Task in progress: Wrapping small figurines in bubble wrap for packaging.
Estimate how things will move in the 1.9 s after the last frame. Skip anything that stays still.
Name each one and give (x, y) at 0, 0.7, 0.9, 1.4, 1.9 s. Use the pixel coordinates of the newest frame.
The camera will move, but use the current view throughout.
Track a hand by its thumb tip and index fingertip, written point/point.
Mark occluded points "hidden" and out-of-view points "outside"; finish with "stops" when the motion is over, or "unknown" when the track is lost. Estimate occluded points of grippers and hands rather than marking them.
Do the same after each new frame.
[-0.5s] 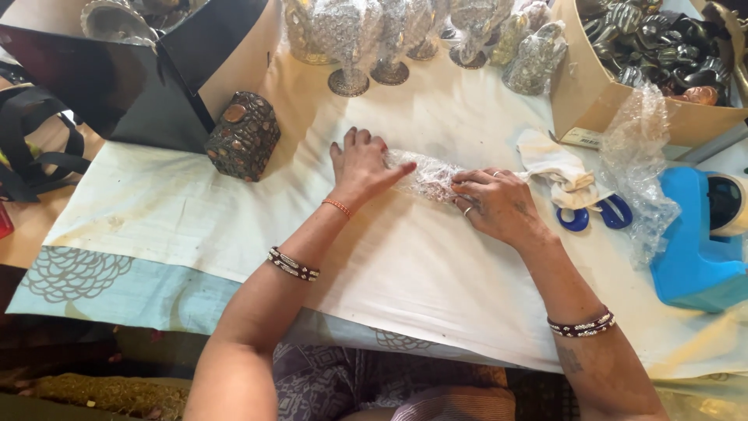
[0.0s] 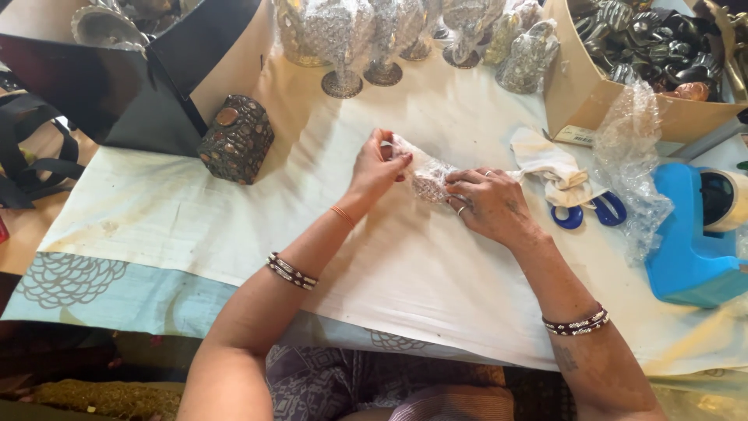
small figurine in bubble wrap: (432, 179) (456, 181) (455, 183) (446, 166) (429, 157)
left hand: (410, 153)/(401, 141) (441, 206)/(445, 142) (436, 204)/(445, 143) (428, 164)/(409, 154) (441, 171)/(444, 167)
right hand: (452, 201)/(449, 191) (453, 198)/(467, 154) (451, 200)/(457, 160) (455, 186)/(462, 176) (447, 189)/(449, 182)

